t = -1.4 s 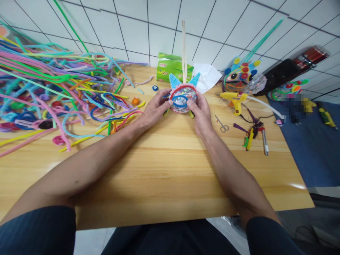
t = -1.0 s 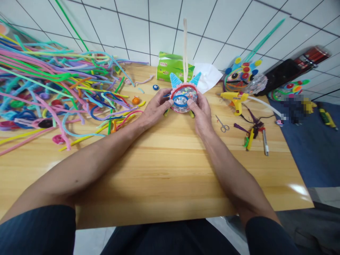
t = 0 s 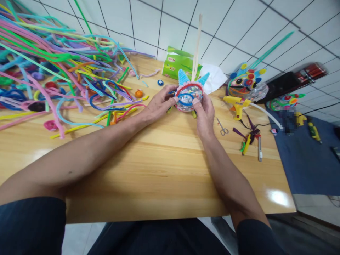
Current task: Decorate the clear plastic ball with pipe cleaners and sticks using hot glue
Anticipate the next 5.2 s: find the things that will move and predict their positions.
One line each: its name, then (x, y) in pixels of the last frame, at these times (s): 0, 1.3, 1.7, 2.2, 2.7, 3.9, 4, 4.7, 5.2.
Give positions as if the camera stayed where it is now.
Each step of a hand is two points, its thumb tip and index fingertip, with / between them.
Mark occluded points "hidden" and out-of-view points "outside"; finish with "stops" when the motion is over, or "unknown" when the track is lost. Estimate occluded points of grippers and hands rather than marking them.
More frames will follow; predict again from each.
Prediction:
right hand: (194, 98)/(195, 89) (189, 105)/(188, 95) (192, 105)/(190, 96) (194, 103)/(190, 96) (194, 102)/(190, 97) (192, 104)/(189, 98) (192, 105)/(189, 98) (187, 107)/(189, 97) (184, 107)/(188, 97)

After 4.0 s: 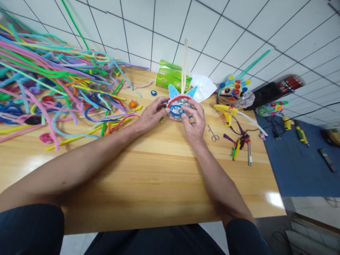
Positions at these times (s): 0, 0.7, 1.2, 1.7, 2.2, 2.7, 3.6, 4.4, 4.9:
right hand: (183, 114)/(180, 108) (178, 116)/(180, 107) (176, 116)/(179, 107) (182, 115)/(179, 107) (182, 112)/(179, 107) (183, 112)/(179, 107) stops

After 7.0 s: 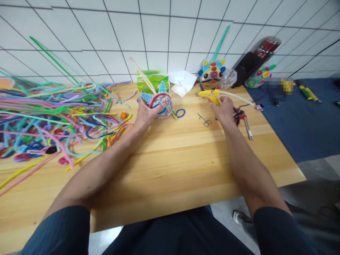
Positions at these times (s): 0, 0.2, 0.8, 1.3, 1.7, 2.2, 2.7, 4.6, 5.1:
yellow hot glue gun: (212, 95) (211, 95) (205, 89) (187, 102) (186, 104) (186, 104) (187, 103) stops
left hand: (165, 105)/(149, 90) (166, 107)/(151, 92) (163, 100)/(161, 98) (164, 101)/(162, 100) unknown
right hand: (211, 104)/(216, 99) (208, 102)/(212, 98) (195, 99)/(195, 101) (181, 114)/(184, 114) (181, 114)/(181, 114) (181, 113)/(182, 115) (181, 112)/(182, 113) stops

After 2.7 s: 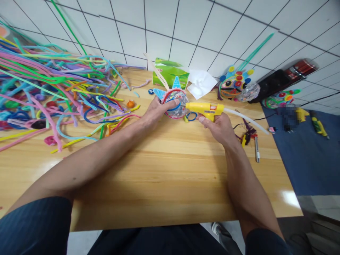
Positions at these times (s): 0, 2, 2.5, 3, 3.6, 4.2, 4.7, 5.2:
yellow hot glue gun: (209, 110) (209, 108) (209, 108) (209, 109) (227, 101) (229, 105) stops
right hand: (197, 116)/(195, 117) (196, 115)/(195, 115) (196, 114)/(196, 115) (196, 115)/(195, 115) (213, 107)/(211, 112) (223, 112)/(227, 112) (212, 119)/(212, 119) (217, 125)/(216, 126)

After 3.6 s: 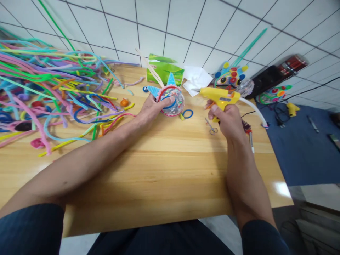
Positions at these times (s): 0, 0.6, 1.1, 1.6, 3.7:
small metal scissors: (211, 127) (211, 127) (211, 127) (210, 122) (181, 110)
right hand: (209, 104)/(207, 109) (218, 109)/(223, 108) (208, 116)/(208, 116) (213, 122)/(212, 123) (183, 111)/(184, 114)

